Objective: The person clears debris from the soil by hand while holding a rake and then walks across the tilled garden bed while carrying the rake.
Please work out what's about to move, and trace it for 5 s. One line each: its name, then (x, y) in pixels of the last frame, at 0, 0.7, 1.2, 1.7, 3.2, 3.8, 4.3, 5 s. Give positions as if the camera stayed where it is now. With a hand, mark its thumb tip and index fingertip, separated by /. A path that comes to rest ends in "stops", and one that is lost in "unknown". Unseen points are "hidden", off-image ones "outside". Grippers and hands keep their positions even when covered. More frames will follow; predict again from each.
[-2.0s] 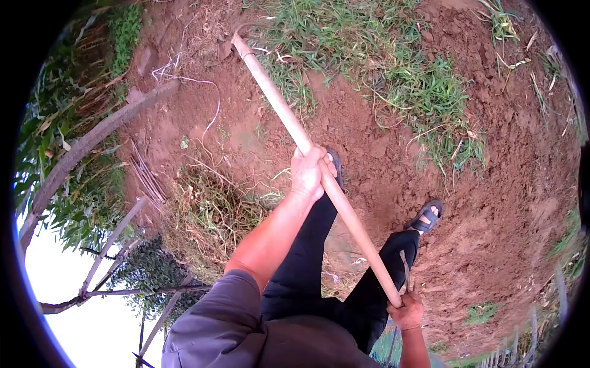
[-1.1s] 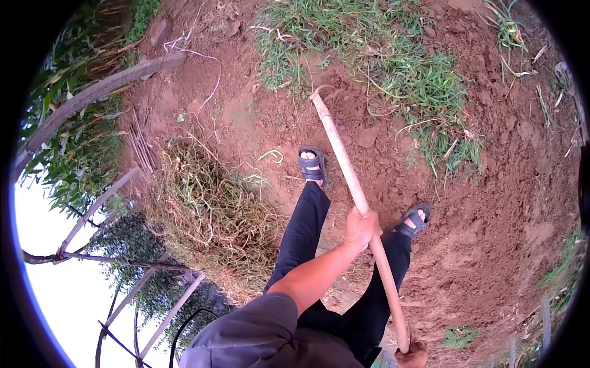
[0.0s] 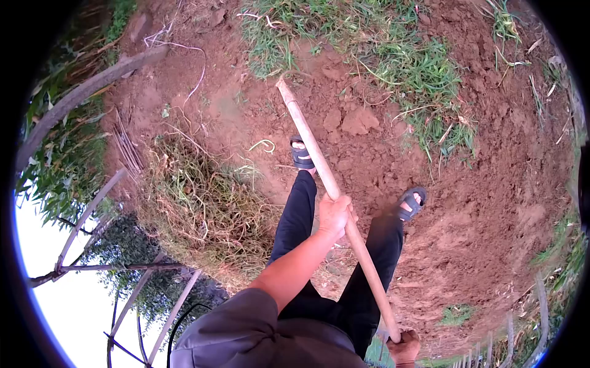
wooden-handled rake: (334, 195) (356, 209) (332, 190) (311, 153) (323, 153) (324, 152) (279, 228) (309, 163)
bunch of dry roots and stalk debris: hidden hidden hidden (334, 92) (391, 145) (392, 148) (415, 273) (397, 160)
left hand: (349, 198)/(346, 198) (372, 221)/(368, 219) (345, 195)/(346, 196) (334, 188)/(339, 189) (351, 189)/(356, 190) (351, 190)/(356, 190) (283, 203)/(287, 207) (321, 186)/(326, 185)
right hand: (394, 339)/(398, 341) (389, 353)/(399, 348) (425, 233)/(427, 231) (333, 93)/(335, 86) (393, 137)/(393, 135) (396, 144)/(396, 147) (413, 268)/(411, 260) (399, 158)/(400, 156)

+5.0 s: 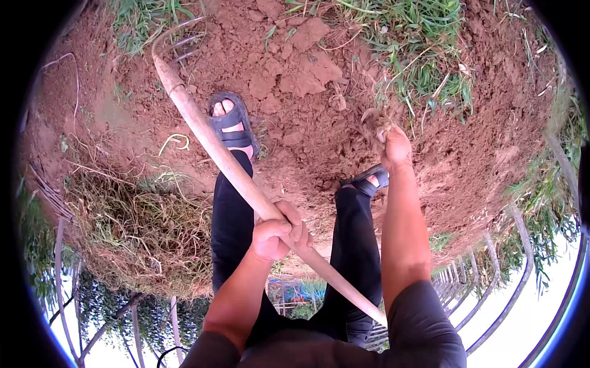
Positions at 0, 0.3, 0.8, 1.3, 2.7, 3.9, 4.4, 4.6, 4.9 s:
wooden-handled rake: (249, 189) (249, 180) (245, 170) (243, 169) (286, 183) (282, 326) outside outside outside
bunch of dry roots and stalk debris: (378, 127) (365, 126) (350, 117) (358, 102) (411, 192) (399, 364) outside outside outside
left hand: (285, 225)/(293, 221) (291, 223)/(298, 219) (293, 223)/(300, 220) (296, 221)/(303, 218) (319, 210)/(329, 198) (302, 320)/(309, 296) unknown
right hand: (381, 125)/(381, 120) (365, 117)/(365, 116) (344, 127)/(350, 124) (360, 96)/(367, 94) (415, 198)/(420, 182) outside/(414, 350) outside outside outside

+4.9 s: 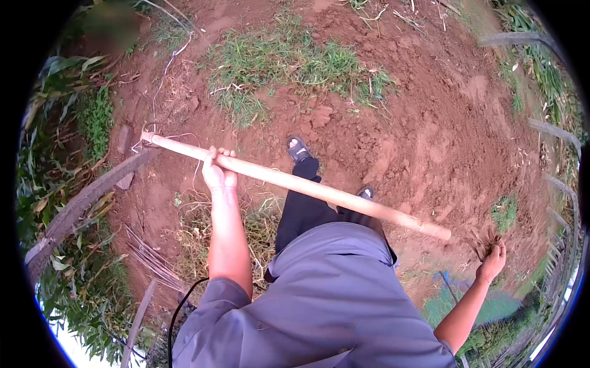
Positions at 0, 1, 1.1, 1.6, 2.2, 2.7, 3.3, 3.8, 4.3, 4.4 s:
wooden-handled rake: (288, 181) (317, 184) (291, 174) (300, 155) (313, 142) (350, 199) (474, 270) (508, 267) (486, 210) (500, 223)
bunch of dry roots and stalk debris: (487, 244) (452, 312) (442, 312) (409, 320) (415, 314) (443, 293) (457, 292) (430, 308) (399, 340) (395, 340)
left hand: (213, 148)/(215, 148) (341, 187)/(342, 160) (326, 179)/(313, 156) (225, 41)/(227, 67) (315, 124)/(305, 127) (349, 169)/(338, 175) (502, 256)/(491, 260) (524, 258)/(520, 254) (495, 206)/(490, 201) (513, 217)/(508, 212)
right hand: (495, 246)/(497, 238) (462, 314)/(463, 307) (451, 314)/(452, 307) (419, 318)/(416, 314) (426, 313)/(424, 308) (453, 295)/(451, 291) (463, 293)/(461, 289) (437, 309)/(435, 307) (404, 341)/(402, 339) (400, 342)/(398, 340)

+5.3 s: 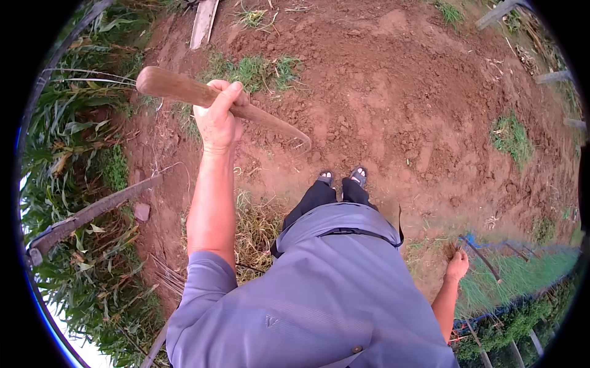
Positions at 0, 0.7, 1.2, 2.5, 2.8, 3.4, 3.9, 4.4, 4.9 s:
wooden-handled rake: (235, 107) (326, 116) (471, 124) (472, 94) (470, 105) (475, 149) (480, 144) (476, 154) (494, 186)
bunch of dry roots and stalk debris: (452, 249) (439, 271) (431, 278) (407, 263) (444, 277) (521, 263) hidden hidden hidden
left hand: (237, 84)/(232, 91) (332, 110)/(323, 112) (483, 132)/(471, 124) (470, 89)/(473, 82) (466, 94)/(468, 87) (466, 156)/(468, 147) (475, 158)/(476, 148) (480, 170)/(484, 163) (478, 189)/(476, 179)
right hand: (456, 254)/(456, 250) (445, 273)/(444, 271) (433, 279)/(431, 277) (420, 272)/(418, 269) (454, 277)/(452, 274) (522, 261)/(521, 261) (454, 264)/(454, 259) (548, 221)/(555, 197) (505, 224)/(511, 220)

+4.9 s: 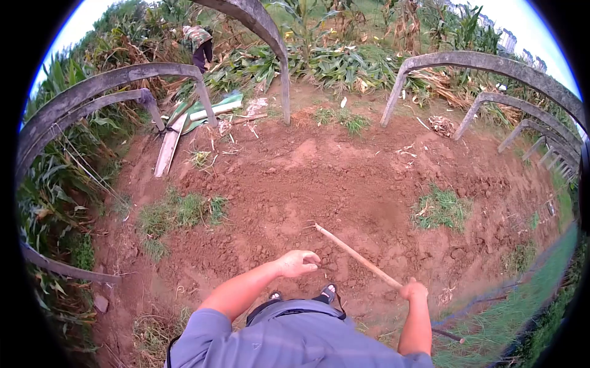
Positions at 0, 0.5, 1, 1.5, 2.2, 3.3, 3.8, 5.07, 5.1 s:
wooden-handled rake: (367, 263) (348, 288) (299, 248) (313, 201) (255, 162) (262, 168) (258, 166) (190, 124) (189, 123)
left hand: (316, 268)/(318, 262) (185, 317)/(183, 316) (190, 278)/(192, 277) (196, 273)/(197, 271) (163, 224)/(166, 225) (167, 195)/(169, 197) (163, 206)/(165, 208) (199, 137)/(202, 129) (202, 133)/(204, 125)
right hand: (395, 290)/(408, 284) (374, 332)/(382, 329) (322, 248)/(333, 239) (346, 158)/(355, 156) (273, 131)/(279, 133) (284, 152)/(287, 156) (276, 152)/(276, 158) (188, 108)/(191, 111) (184, 107)/(188, 110)

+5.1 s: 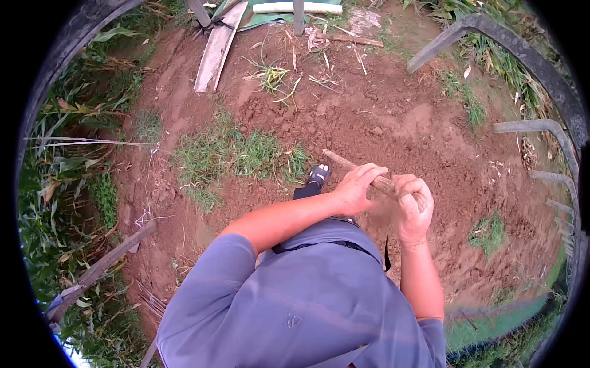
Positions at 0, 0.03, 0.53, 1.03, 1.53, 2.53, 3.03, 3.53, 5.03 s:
wooden-handled rake: (371, 178) (369, 174) (366, 132) (359, 128) (308, 79) (365, 131) (279, 115) (354, 139) (439, 137)
left hand: (374, 194)/(379, 170) (382, 189)/(388, 167) (380, 158)/(380, 154) (364, 134)/(363, 139) (306, 89)/(312, 88) (387, 146)/(385, 150) (282, 117)/(281, 119) (374, 155)/(372, 159) (444, 153)/(443, 164)
right hand: (409, 193)/(408, 193) (402, 187)/(401, 187) (395, 166)/(403, 168) (385, 166)/(392, 160) (371, 123)/(359, 102) (436, 203)/(431, 174) (324, 145)/(321, 127) (422, 204)/(417, 180) (497, 178)/(499, 177)

